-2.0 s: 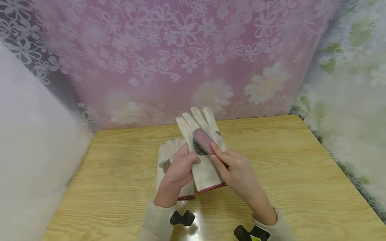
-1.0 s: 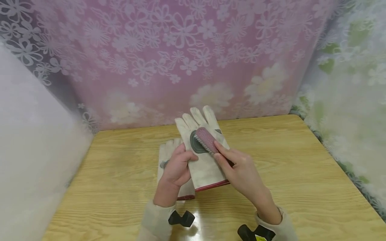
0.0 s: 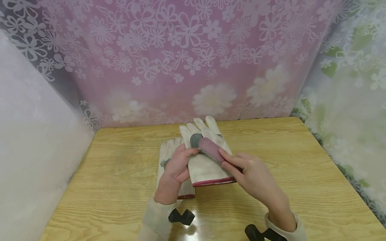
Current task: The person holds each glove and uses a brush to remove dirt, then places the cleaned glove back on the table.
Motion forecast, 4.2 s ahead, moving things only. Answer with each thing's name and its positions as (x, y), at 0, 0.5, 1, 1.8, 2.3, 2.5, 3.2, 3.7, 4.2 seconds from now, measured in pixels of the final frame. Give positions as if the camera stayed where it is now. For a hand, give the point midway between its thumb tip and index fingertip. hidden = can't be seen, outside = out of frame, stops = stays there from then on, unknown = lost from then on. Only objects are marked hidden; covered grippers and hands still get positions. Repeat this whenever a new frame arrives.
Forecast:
cream work glove with red cuff trim: (206, 154) (213, 159) (216, 160) (198, 142) (209, 150) (209, 150) (213, 155) (208, 151) (203, 146)
pink scrub brush: (219, 156) (219, 144) (227, 142) (210, 156) (212, 146) (211, 144) (212, 146) (212, 147) (215, 144)
brown dirt clump: (207, 146) (208, 147) (211, 148) (192, 142) (204, 145) (203, 144) (207, 149) (203, 146) (199, 140)
left hand: (205, 146) (214, 150) (213, 152) (200, 138) (212, 143) (210, 144) (216, 151) (212, 147) (207, 143)
right hand: (224, 158) (225, 147) (233, 145) (215, 158) (216, 149) (215, 149) (217, 151) (215, 150) (220, 146)

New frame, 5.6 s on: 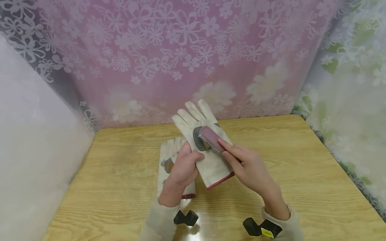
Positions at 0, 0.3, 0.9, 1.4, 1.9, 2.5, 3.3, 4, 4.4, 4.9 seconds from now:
pink scrub brush: (218, 145) (219, 143) (211, 148) (215, 146) (209, 149) (210, 147) (216, 145) (216, 156) (213, 153) (215, 147)
brown dirt clump: (206, 144) (207, 139) (200, 142) (201, 142) (195, 144) (199, 144) (204, 142) (208, 141) (209, 140) (207, 143)
right hand: (224, 149) (226, 145) (217, 149) (218, 151) (213, 155) (214, 153) (220, 148) (220, 157) (218, 154) (221, 148)

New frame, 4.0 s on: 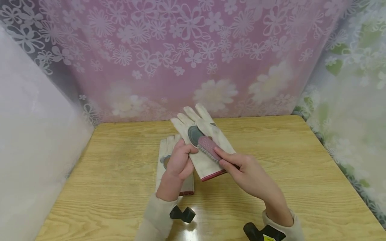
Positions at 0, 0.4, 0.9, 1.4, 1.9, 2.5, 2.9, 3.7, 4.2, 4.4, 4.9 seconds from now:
cream work glove with red cuff trim: (203, 143) (207, 144) (204, 142) (200, 143) (199, 139) (198, 140) (202, 145) (212, 151) (216, 156) stops
pink scrub brush: (217, 154) (214, 152) (216, 145) (219, 145) (211, 156) (214, 152) (223, 153) (227, 145) (231, 148) (231, 149) (234, 151)
brown dirt clump: (209, 139) (210, 138) (208, 141) (207, 144) hidden hidden hidden (217, 144) (222, 147) (224, 147) (227, 149)
left hand: (202, 140) (207, 140) (205, 140) (204, 141) (198, 137) (199, 138) (203, 142) (211, 150) (212, 152) (212, 152) (213, 154)
right hand: (221, 156) (219, 153) (222, 146) (222, 147) (215, 157) (219, 156) (226, 153) (230, 145) (234, 147) (234, 148) (237, 149)

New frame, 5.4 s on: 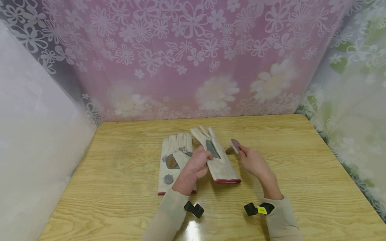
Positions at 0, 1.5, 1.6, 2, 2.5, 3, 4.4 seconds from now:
cream work glove with red cuff trim: (217, 155) (218, 146) (221, 147) (221, 152) (225, 146) (214, 143) (201, 148)
pink scrub brush: (238, 149) (256, 132) (257, 135) (249, 139) (251, 136) (260, 142) (215, 152)
left hand: (215, 151) (213, 143) (215, 145) (209, 137) (227, 145) (213, 139) (198, 136)
right hand: (243, 148) (246, 137) (241, 139) (232, 144) (237, 144) (245, 147) (219, 158)

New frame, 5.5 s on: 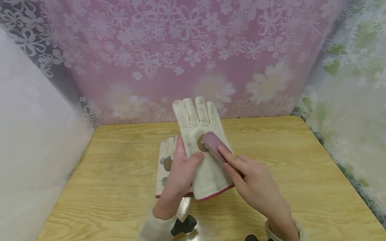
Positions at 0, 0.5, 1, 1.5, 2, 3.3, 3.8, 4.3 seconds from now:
cream work glove with red cuff trim: (205, 149) (208, 147) (198, 145) (207, 148) (195, 143) (208, 142) (195, 140) (196, 141)
pink scrub brush: (221, 153) (221, 148) (214, 151) (222, 151) (212, 148) (221, 142) (212, 146) (214, 146)
left hand: (201, 139) (209, 141) (194, 135) (202, 139) (190, 134) (207, 139) (192, 134) (194, 134)
right hand: (226, 159) (222, 153) (217, 157) (225, 160) (217, 153) (223, 144) (215, 151) (217, 150)

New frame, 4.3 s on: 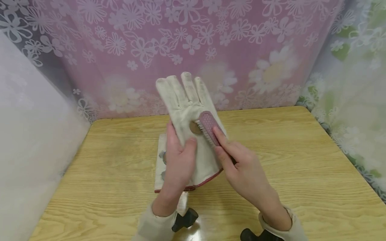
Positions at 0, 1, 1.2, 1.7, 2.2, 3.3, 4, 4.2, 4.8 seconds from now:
cream work glove with red cuff trim: (195, 131) (210, 141) (202, 139) (201, 141) (190, 138) (197, 139) (206, 132) (210, 134) (211, 140)
pink scrub brush: (215, 135) (219, 132) (214, 136) (212, 141) (202, 143) (216, 132) (216, 134) (221, 130) (224, 128)
left hand: (193, 123) (207, 133) (198, 128) (198, 121) (177, 113) (187, 117) (197, 121) (202, 122) (206, 123)
right hand: (220, 140) (222, 136) (218, 142) (216, 147) (208, 149) (220, 136) (219, 138) (224, 134) (228, 131)

